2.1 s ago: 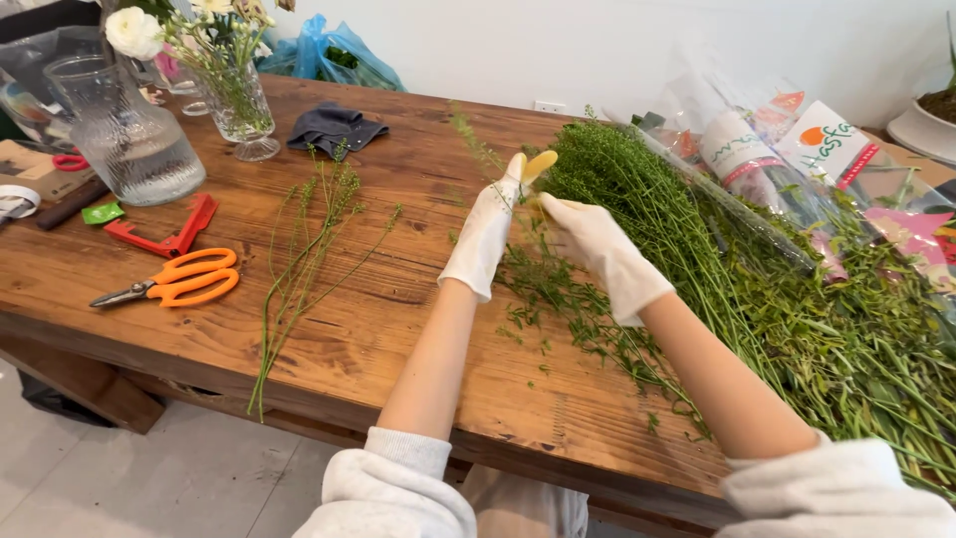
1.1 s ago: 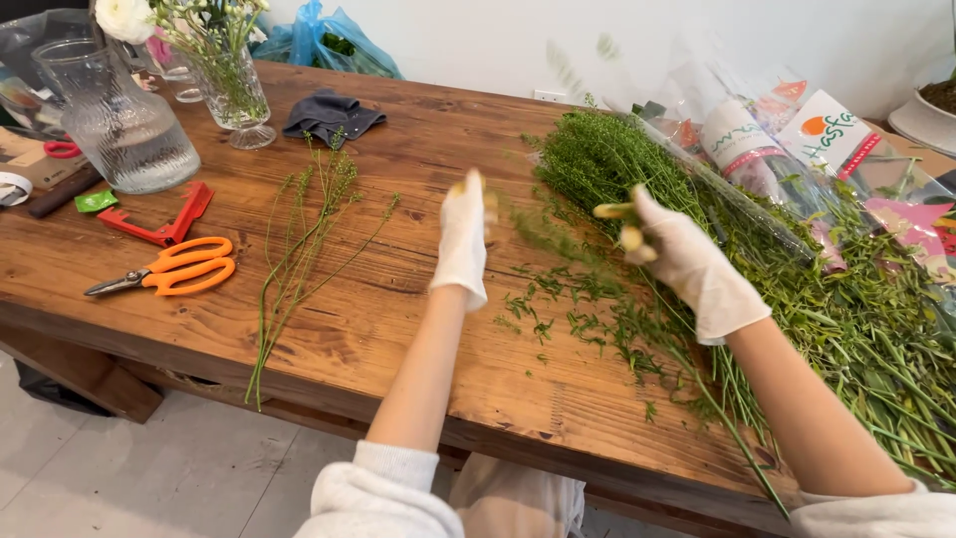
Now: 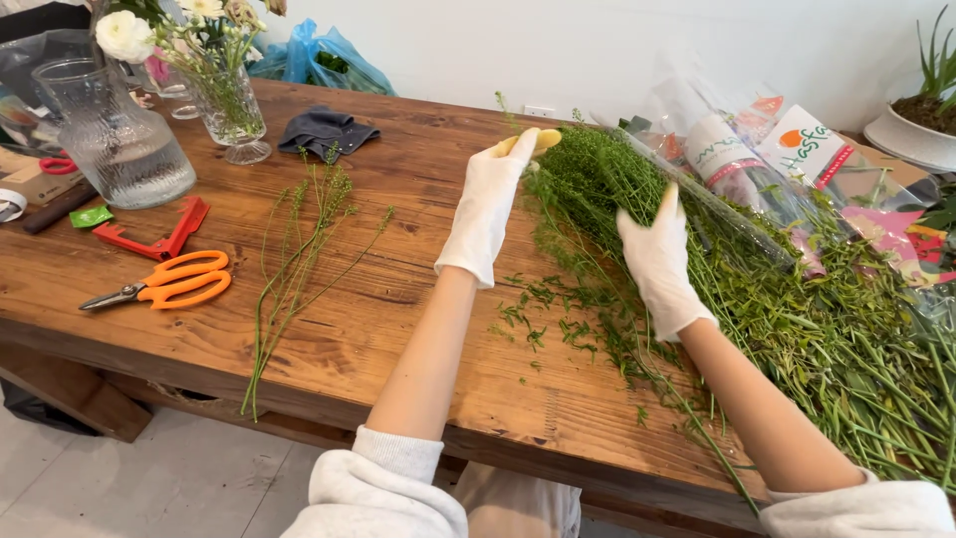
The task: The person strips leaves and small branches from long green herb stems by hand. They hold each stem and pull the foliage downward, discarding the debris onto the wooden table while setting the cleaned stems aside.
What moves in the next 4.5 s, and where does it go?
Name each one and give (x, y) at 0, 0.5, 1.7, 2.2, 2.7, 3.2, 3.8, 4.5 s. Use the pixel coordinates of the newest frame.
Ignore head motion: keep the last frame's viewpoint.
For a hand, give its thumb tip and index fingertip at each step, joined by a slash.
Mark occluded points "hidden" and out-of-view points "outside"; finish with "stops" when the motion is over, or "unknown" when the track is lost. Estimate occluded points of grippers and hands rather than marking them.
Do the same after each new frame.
branched green herb stem: (597, 276) (593, 280) (574, 294) (581, 281) (575, 291) (618, 276) (609, 271) (619, 279)
left hand: (542, 127)/(554, 131) (559, 134)/(554, 139) (547, 197)/(537, 169) (577, 122)/(566, 129) (532, 122)/(523, 135) (511, 108)/(456, 87) (614, 192)/(604, 192) (508, 104)/(501, 114)
right hand: (614, 221)/(660, 187) (534, 169)/(534, 178) (568, 270)/(562, 262) (544, 166)/(545, 162) (533, 205)/(540, 203) (589, 198)/(571, 201) (612, 206)/(642, 171) (672, 334)/(663, 334)

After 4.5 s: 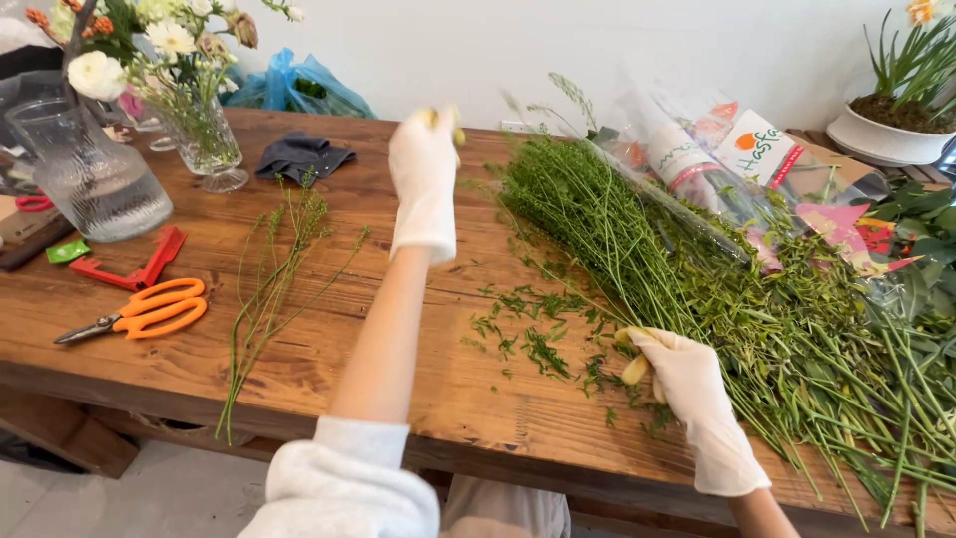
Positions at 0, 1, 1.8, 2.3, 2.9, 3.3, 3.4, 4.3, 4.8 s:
branched green herb stem: (583, 284) (579, 280) (568, 284) (567, 277) (563, 285) (584, 287) (588, 282) (554, 263) (613, 271)
left hand: (463, 123)/(459, 133) (547, 243)/(567, 234) (507, 244)/(512, 237) (485, 234)/(488, 221) (543, 258)/(513, 246) (436, 200)/(427, 213) (425, 205)/(412, 211) (533, 246)/(541, 250) (538, 271)/(557, 252)
right hand: (634, 334)/(627, 334) (604, 354)/(581, 356) (599, 360)/(579, 365) (600, 350)/(587, 355) (602, 364)/(593, 378) (619, 366)/(609, 377) (625, 364)/(619, 370) (611, 356)/(610, 346) (621, 350)/(591, 357)

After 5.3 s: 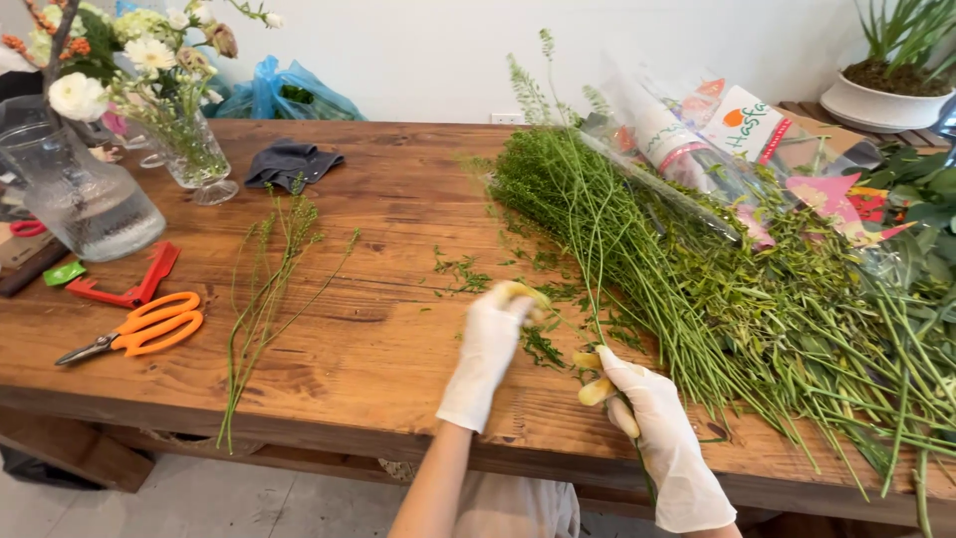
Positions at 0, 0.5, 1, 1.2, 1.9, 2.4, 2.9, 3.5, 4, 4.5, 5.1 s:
branched green herb stem: (592, 266) (549, 273) (519, 281) (523, 277) (525, 279) (522, 278) (518, 276) (545, 272) (540, 275) (567, 252) (373, 257)
left hand: (527, 299)/(540, 298) (522, 261)/(520, 251) (493, 236)/(504, 252) (479, 222)/(478, 234) (471, 234)/(476, 216) (468, 247)/(451, 239) (481, 225)/(466, 231) (442, 223)/(446, 237) (480, 209)/(479, 223) (534, 265)/(531, 296) (369, 244)/(394, 247)
right hand: (607, 350)/(577, 363) (576, 354)/(560, 365) (569, 355)/(559, 370) (578, 356)/(567, 370) (583, 358)/(574, 370) (574, 361)/(586, 360) (575, 361)/(586, 359) (580, 358)/(589, 357) (579, 359)/(587, 358) (572, 319)/(573, 322) (462, 329)/(455, 331)

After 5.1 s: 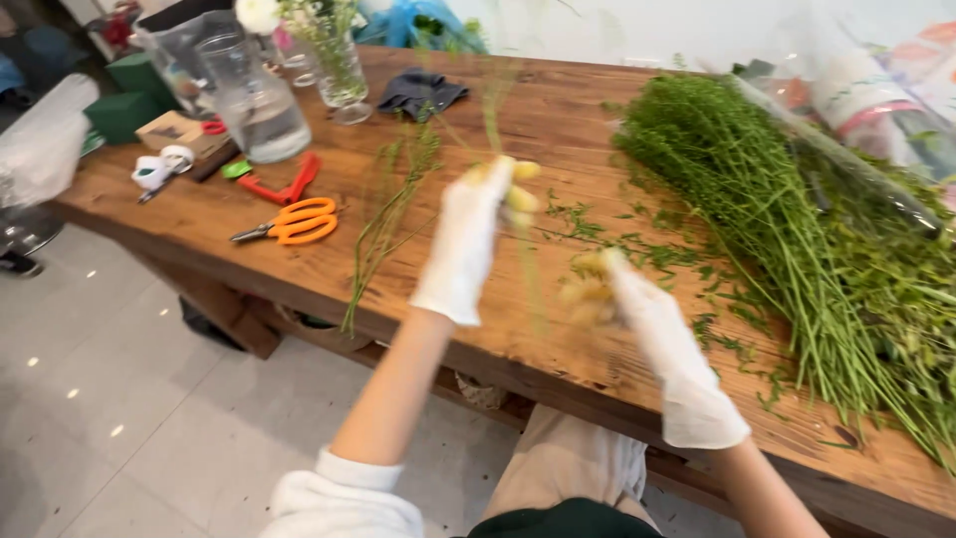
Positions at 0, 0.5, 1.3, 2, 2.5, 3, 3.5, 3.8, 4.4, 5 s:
branched green herb stem: (505, 179) (377, 221) stops
thin green herb stem: hidden hidden hidden hidden hidden hidden hidden hidden (851, 181) (844, 161)
pile of stripped leaf scraps: (642, 254) (642, 254) (671, 257) stops
left hand: (507, 162)/(528, 170) (368, 240)/(359, 253) (662, 218)/(628, 204) (779, 323)/(743, 303) (801, 342)/(790, 341) (555, 148)/(612, 135) (606, 165)/(648, 151) (594, 161)/(619, 155) (573, 191)/(596, 184) (596, 185)/(613, 182)
right hand: (591, 258)/(576, 264) (610, 328)/(596, 303) (697, 263)/(681, 273) (808, 174)/(729, 185) (775, 158)/(727, 169) (615, 281)/(633, 280) (593, 349)/(630, 363) (740, 238)/(744, 233) (853, 195)/(851, 201) (844, 179)/(837, 174)

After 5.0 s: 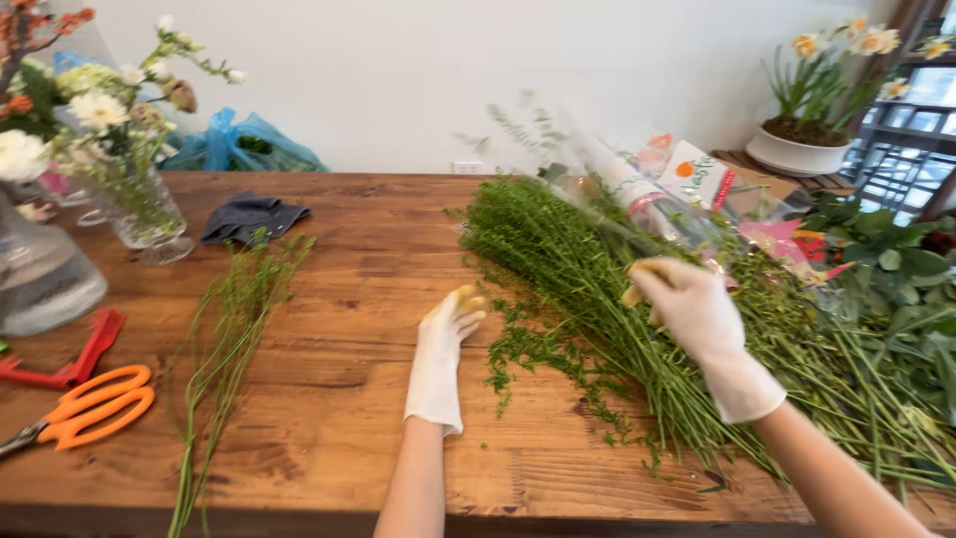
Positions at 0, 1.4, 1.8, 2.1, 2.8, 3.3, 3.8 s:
thin green herb stem: (635, 262) (535, 324) (563, 316) (546, 412) (567, 389) (567, 387) (542, 378)
left hand: (452, 294)/(467, 287) (416, 298)/(424, 297) (406, 302)/(415, 296) (456, 297)/(467, 294) (454, 294)/(460, 285) (449, 296)/(458, 289) (452, 295)/(465, 295)
right hand: (639, 276)/(633, 270) (570, 331)/(564, 344) (734, 321)/(706, 321) (530, 370)/(541, 328) (585, 410)/(579, 391) (498, 311)/(500, 299) (453, 316)/(455, 326)

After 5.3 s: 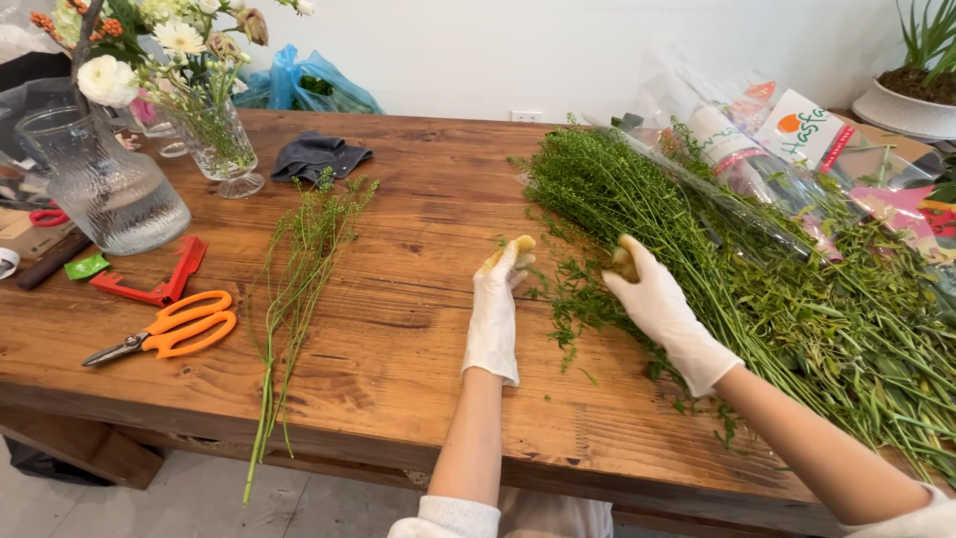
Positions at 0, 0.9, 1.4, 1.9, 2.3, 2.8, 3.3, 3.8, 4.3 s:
thin green herb stem: (612, 329) (598, 334) (597, 332) (597, 303) (592, 303) (624, 314) (639, 319) (618, 336) (648, 330)
left hand: (513, 242)/(524, 238) (500, 247)/(504, 249) (503, 245)/(502, 238) (576, 255)/(577, 257) (568, 254)/(577, 263) (476, 245)/(495, 249) (498, 246)/(503, 247) (551, 234)/(533, 234) (504, 218)/(471, 221)
right hand: (601, 282)/(613, 243) (567, 295)/(572, 285) (581, 338)/(595, 338) (589, 295)/(595, 301) (591, 303)/(593, 311) (621, 313)/(621, 319) (642, 323)/(640, 328) (621, 369)/(618, 368) (653, 330)/(652, 342)

